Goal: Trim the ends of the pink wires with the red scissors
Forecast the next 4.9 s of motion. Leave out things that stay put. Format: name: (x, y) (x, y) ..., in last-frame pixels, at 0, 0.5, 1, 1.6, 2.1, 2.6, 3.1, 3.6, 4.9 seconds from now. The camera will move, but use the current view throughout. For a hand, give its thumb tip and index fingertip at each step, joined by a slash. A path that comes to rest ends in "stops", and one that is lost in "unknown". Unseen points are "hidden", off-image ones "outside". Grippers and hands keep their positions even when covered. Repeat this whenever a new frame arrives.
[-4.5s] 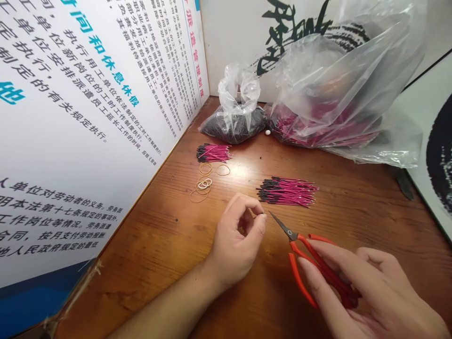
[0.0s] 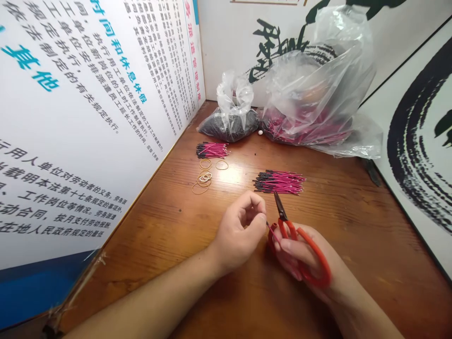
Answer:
red-handled scissors: (291, 237) (306, 228) (310, 215) (305, 217) (302, 218) (300, 220) (296, 220) (293, 220) (307, 201)
pink wire with black tip: (270, 229) (277, 222) (205, 145) (209, 147) (208, 147) (205, 143) hidden hidden hidden
left hand: (269, 214)/(263, 218) (272, 221)/(267, 221) (199, 151)/(201, 153) (206, 149)/(206, 151) (204, 147)/(205, 150) (204, 138)/(205, 143) (205, 156)/(213, 152) (206, 150)/(209, 151) (255, 187)/(258, 190)
right hand: (274, 241)/(281, 255) (294, 224)/(292, 236) (303, 207)/(293, 218) (297, 210)/(286, 222) (295, 212)/(283, 223) (291, 214)/(281, 225) (284, 214)/(277, 225) (278, 215)/(274, 227) (295, 199)/(294, 199)

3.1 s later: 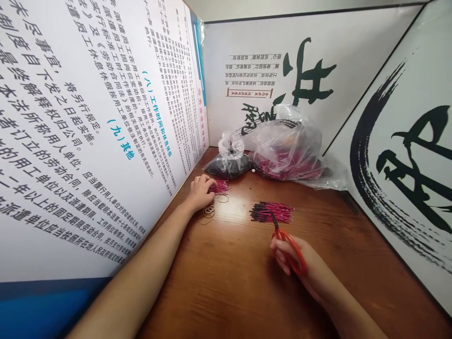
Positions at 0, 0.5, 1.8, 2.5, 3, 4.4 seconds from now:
red-handled scissors: (284, 243) (281, 244) (293, 228) (279, 244) (296, 243) (288, 241)
pink wire with black tip: hidden hidden (265, 219) (272, 227) (260, 214) (258, 216)
left hand: (210, 192)/(216, 189) (211, 187)/(213, 188) (250, 217)/(253, 219) (275, 227)/(273, 230) (264, 215)/(264, 220) (262, 214)/(263, 218)
right hand: (273, 238)/(270, 250) (269, 238)/(269, 252) (283, 226)/(284, 226) (269, 240)/(266, 246) (286, 243)/(295, 255) (288, 243)/(288, 234)

